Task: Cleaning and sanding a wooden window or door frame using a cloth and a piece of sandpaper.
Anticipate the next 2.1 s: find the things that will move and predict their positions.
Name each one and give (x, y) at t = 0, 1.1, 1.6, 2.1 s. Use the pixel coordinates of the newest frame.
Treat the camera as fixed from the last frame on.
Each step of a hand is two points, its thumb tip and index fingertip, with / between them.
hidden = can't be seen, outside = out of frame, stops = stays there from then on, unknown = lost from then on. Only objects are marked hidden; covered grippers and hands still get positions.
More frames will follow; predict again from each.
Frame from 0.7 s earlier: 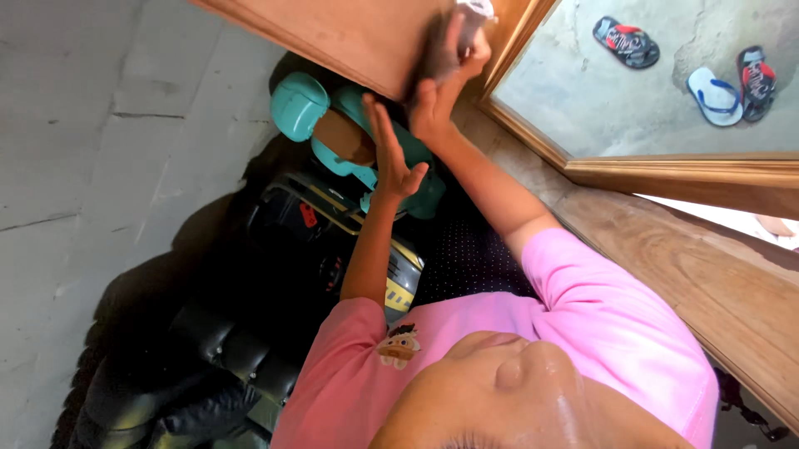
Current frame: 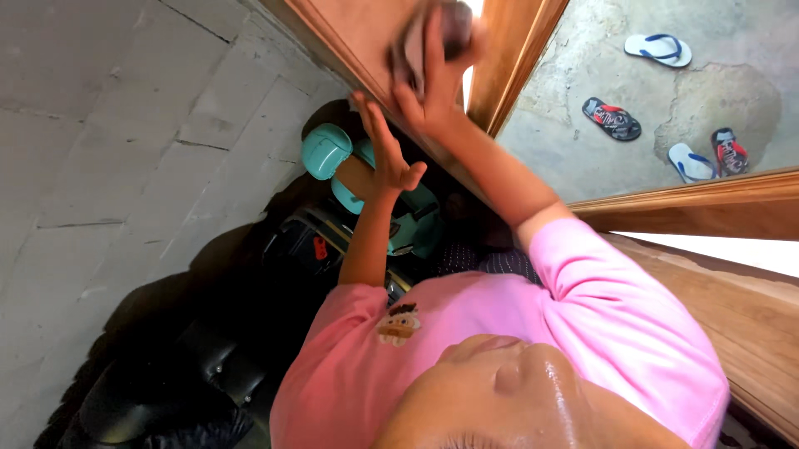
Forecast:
folded brownish-pink cloth: (429, 45) (431, 57) (415, 60) outside
left hand: (421, 166)/(367, 104) (409, 154)/(348, 79) (405, 159)/(354, 90) (408, 154)/(348, 92)
right hand: (401, 86)/(435, 24) (399, 87)/(426, 33) (387, 101)/(399, 43) (357, 57)/outside

